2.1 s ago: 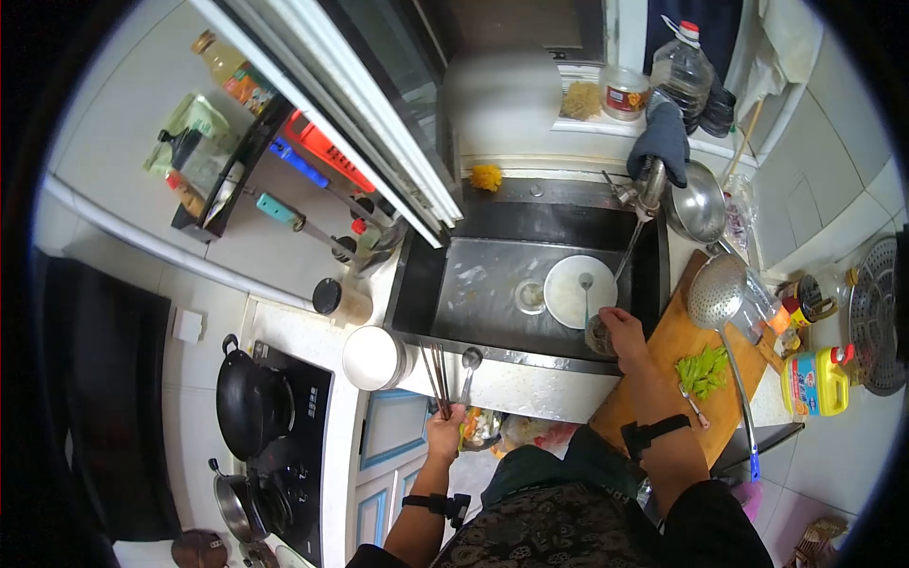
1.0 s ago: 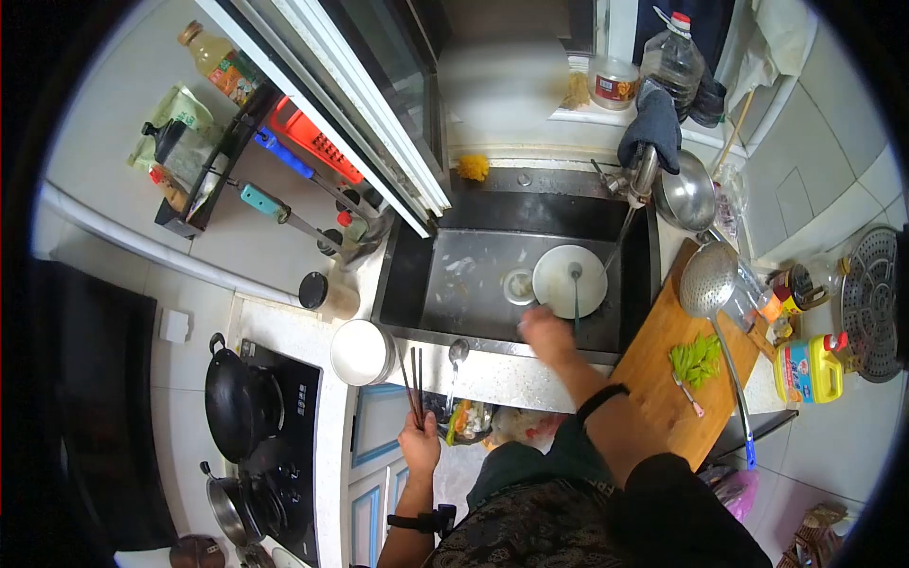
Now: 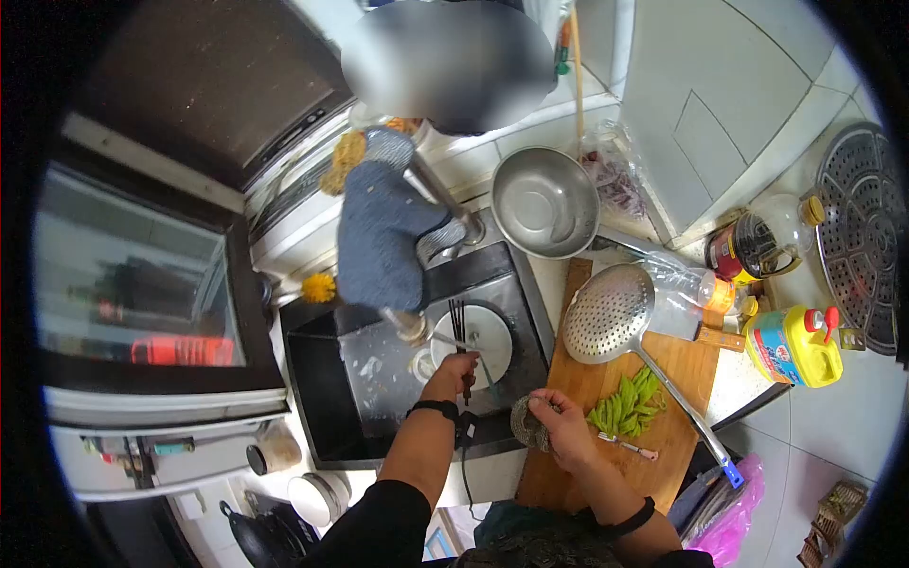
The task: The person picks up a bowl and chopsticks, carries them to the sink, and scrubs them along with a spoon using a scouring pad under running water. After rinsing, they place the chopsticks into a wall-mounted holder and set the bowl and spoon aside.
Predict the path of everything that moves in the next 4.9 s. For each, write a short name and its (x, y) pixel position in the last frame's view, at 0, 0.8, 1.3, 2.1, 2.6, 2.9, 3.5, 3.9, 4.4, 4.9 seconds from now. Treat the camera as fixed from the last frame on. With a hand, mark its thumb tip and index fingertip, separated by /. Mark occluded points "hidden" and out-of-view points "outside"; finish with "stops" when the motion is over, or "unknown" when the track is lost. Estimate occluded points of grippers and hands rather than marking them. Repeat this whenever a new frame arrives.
brown wooden chopsticks: (460, 345) (421, 376) (414, 389) (421, 364) (423, 374) (415, 381) (345, 312) hidden hidden hidden
blue-handled spoon: (481, 361) (453, 391) (449, 425) (457, 388) (456, 406) (450, 412) (466, 406) (466, 406) (468, 400) (469, 398)
grey scouring pad: (530, 423) (508, 396) (463, 369) (495, 353) (470, 370) (470, 368) (479, 370) (487, 380) stops
left hand: (478, 353)/(478, 358) (455, 397)/(454, 386) (452, 420)/(457, 404) (465, 395)/(462, 384) (464, 411)/(461, 398) (457, 414)/(456, 402) (377, 314)/(385, 311) (376, 237)/(386, 232) (373, 235)/(383, 232) (366, 248)/(375, 246)
right hand: (534, 401)/(531, 398) (507, 377)/(507, 372) (455, 360)/(465, 353) (489, 337)/(493, 328) (456, 362)/(471, 342) (468, 343)/(474, 347) (471, 352)/(487, 345) (474, 363)/(486, 357) (478, 362)/(489, 360) (476, 360)/(481, 358)

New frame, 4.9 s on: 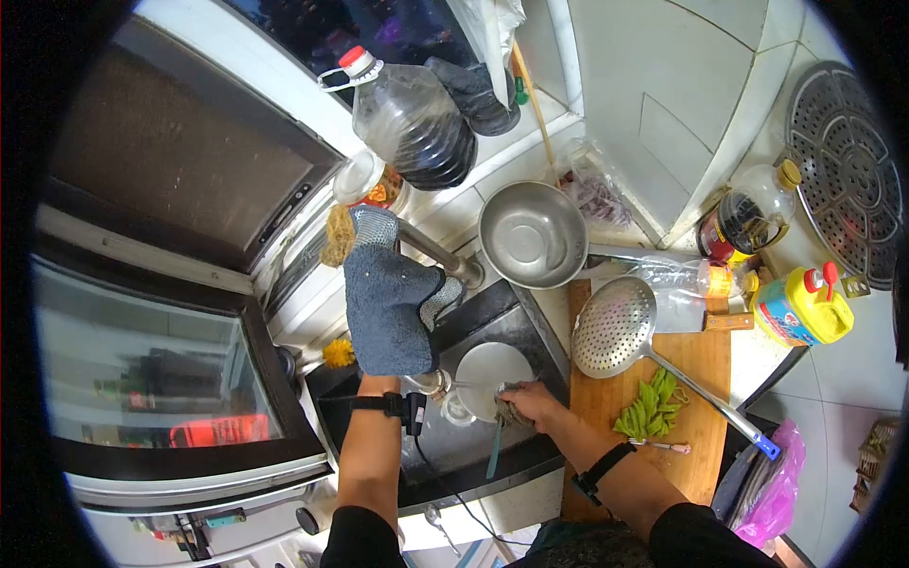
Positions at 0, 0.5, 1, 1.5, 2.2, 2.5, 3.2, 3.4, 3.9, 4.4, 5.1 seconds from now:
brown wooden chopsticks: hidden hidden hidden hidden hidden hidden (446, 433) (444, 440) (440, 456) (443, 435) (427, 408)
blue-handled spoon: (498, 432) (501, 430) (500, 430) (502, 429) (501, 430) (495, 427) (481, 430) (477, 440) (471, 457) (477, 431) (505, 450)
grey scouring pad: (514, 408) (517, 406) (516, 405) (519, 403) (518, 404) (510, 394) (487, 396) (480, 417) (479, 407) (507, 389) (493, 445)
left hand: (375, 311)/(383, 307) (376, 309)/(384, 305) (377, 310)/(386, 306) (378, 310)/(386, 308) (380, 310)/(388, 308) (406, 322)/(411, 322) (486, 449)/(484, 434) (483, 455)/(482, 441) (479, 472)/(479, 458) (481, 451)/(484, 437) (453, 407)/(463, 410)
right hand: (499, 396)/(503, 392) (502, 390)/(505, 391) (502, 388)/(506, 388) (504, 387)/(509, 387) (504, 387)/(505, 389) (500, 376)/(503, 376) (474, 377)/(489, 373) (473, 391)/(483, 386) (470, 394)/(485, 384) (511, 354)/(500, 358) (476, 444)/(489, 417)

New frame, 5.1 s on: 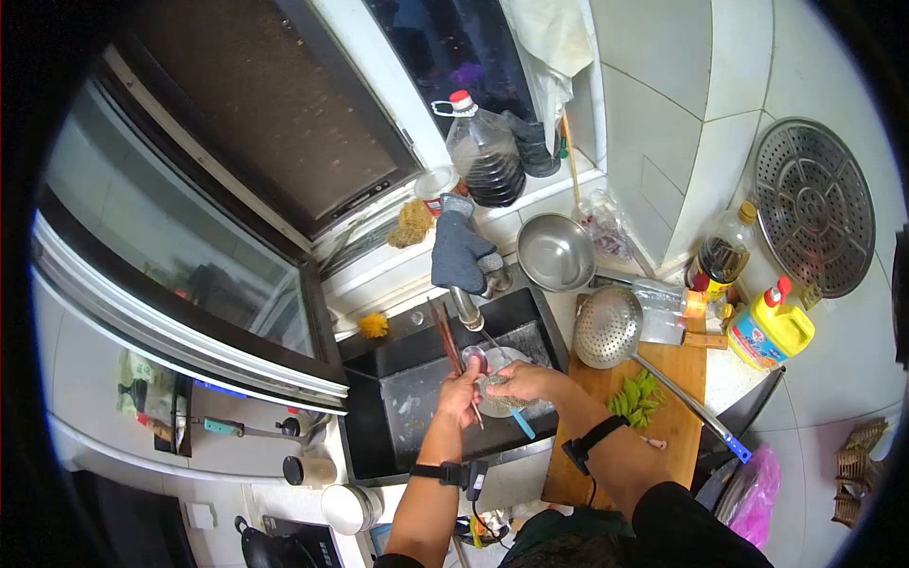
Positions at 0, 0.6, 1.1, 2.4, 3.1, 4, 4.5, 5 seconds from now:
brown wooden chopsticks: (453, 358) (477, 353) (410, 349) (360, 432) (372, 437) (408, 483) (401, 473) (401, 469)
blue-handled spoon: (508, 406) (509, 369) (472, 366) (411, 457) (428, 451) (435, 484) (436, 495) (441, 497)
steel spoon: hidden hidden hidden hidden hidden (418, 492) (427, 484) (441, 490)
grey scouring pad: (501, 393) (524, 387) (512, 387) (479, 474) stops
left hand: (474, 360)/(481, 367) (496, 341)/(496, 341) (441, 346)/(439, 345) (389, 438)/(394, 433) (394, 439)/(396, 430) (420, 501)/(416, 501) (423, 484)/(423, 490) (419, 475)/(424, 476)
right hand: (488, 389)/(500, 379) (511, 383)/(517, 374) (503, 388)/(513, 374) (480, 507)/(472, 470) (451, 468)/(454, 468) (449, 507)/(452, 510) (445, 504)/(446, 500) (450, 512)/(450, 495)

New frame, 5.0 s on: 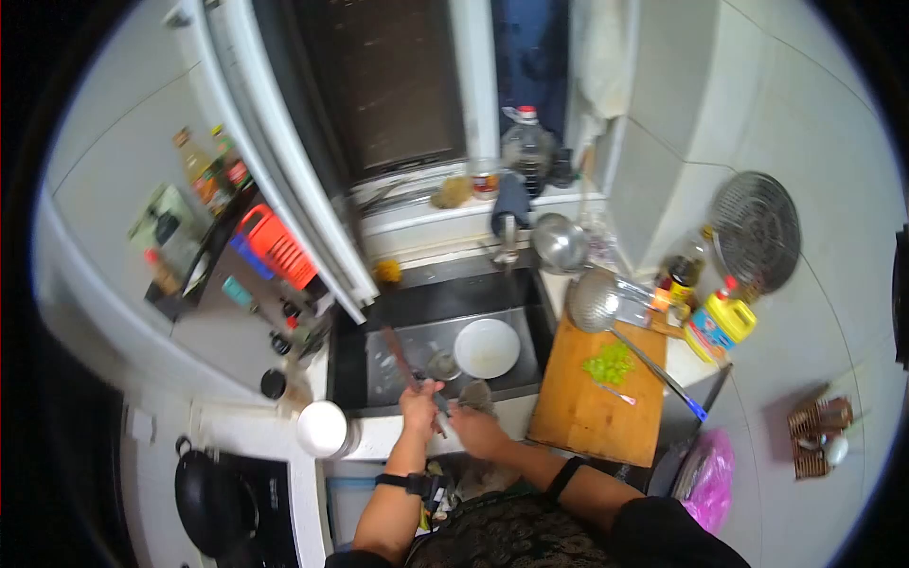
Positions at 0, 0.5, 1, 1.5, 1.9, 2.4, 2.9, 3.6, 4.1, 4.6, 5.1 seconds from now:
brown wooden chopsticks: (411, 376) (424, 364) (491, 337) (473, 338) (453, 349) (464, 355) (496, 337) hidden hidden (507, 289) (499, 300)
blue-handled spoon: (445, 409) (471, 378) (810, 361) (865, 430) hidden hidden hidden hidden hidden hidden hidden
steel spoon: (442, 406) (468, 376) (710, 425) (864, 425) hidden hidden hidden hidden hidden hidden hidden
left hand: (427, 385)/(431, 387) (445, 358)/(447, 358) (512, 360)/(513, 350) (490, 364)/(494, 359) (469, 355)/(473, 352) (475, 353)/(483, 357) (481, 351)/(486, 355) (510, 268)/(525, 279) (504, 277)/(512, 283) (518, 283)/(526, 287) (499, 285)/(505, 287)
right hand: (452, 423)/(452, 410) (491, 404)/(487, 382) (809, 402)/(809, 386) unknown

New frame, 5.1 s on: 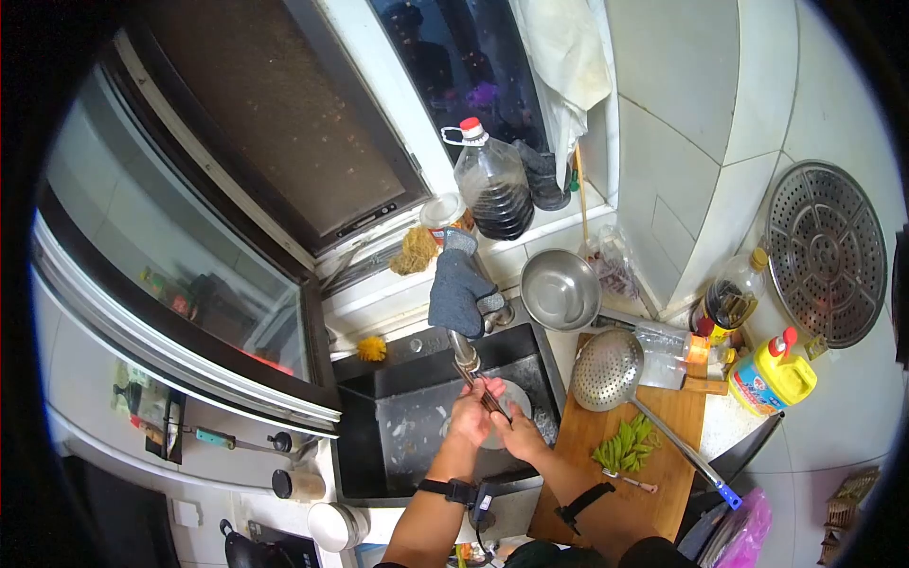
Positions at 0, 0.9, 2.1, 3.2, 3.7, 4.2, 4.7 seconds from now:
brown wooden chopsticks: (481, 393) (500, 412) (493, 419) (477, 453) (397, 489) (486, 534) hidden
left hand: (477, 378)/(485, 379) (486, 374)/(491, 383) (491, 398)/(497, 396) (392, 471)/(405, 464) (416, 500)/(433, 496) (482, 555)/(485, 543) (488, 531)/(497, 515)
right hand: (497, 414)/(505, 410) (496, 435)/(506, 446) (487, 444)/(491, 452) (480, 460)/(490, 457) (424, 522)/(433, 512) (473, 561)/(480, 554) unknown

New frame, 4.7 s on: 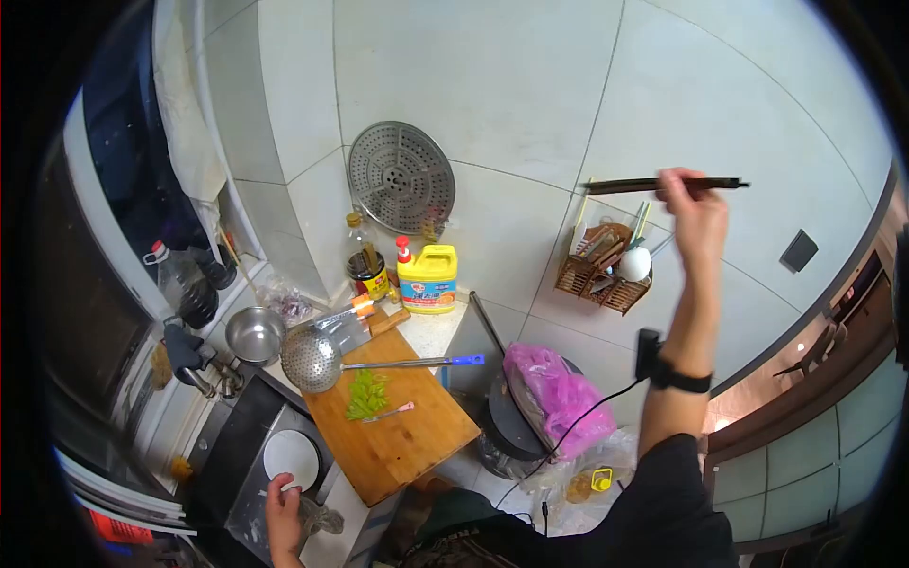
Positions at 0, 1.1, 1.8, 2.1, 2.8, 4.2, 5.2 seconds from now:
brown wooden chopsticks: (665, 185) (627, 233) (524, 273) hidden hidden hidden hidden
grey scouring pad: (322, 518) (322, 518) (300, 511) (302, 494) (300, 465) (293, 464) (269, 442)
large white bowl: (291, 460) (291, 460) (291, 460) (291, 460) (293, 461) (294, 464) (258, 453)
left hand: (298, 490)/(294, 477) (277, 503)/(269, 494) (303, 511)/(293, 509) (285, 500)/(293, 499) (287, 475)/(286, 484) (282, 487)/(282, 489) (266, 484)/(266, 475)
right hand: (665, 170)/(663, 176) (641, 229)/(637, 220) (314, 511)/(285, 479) (297, 497)/(284, 481) (292, 462)/(291, 449) (284, 462)/(284, 450) (271, 445)/(260, 446)

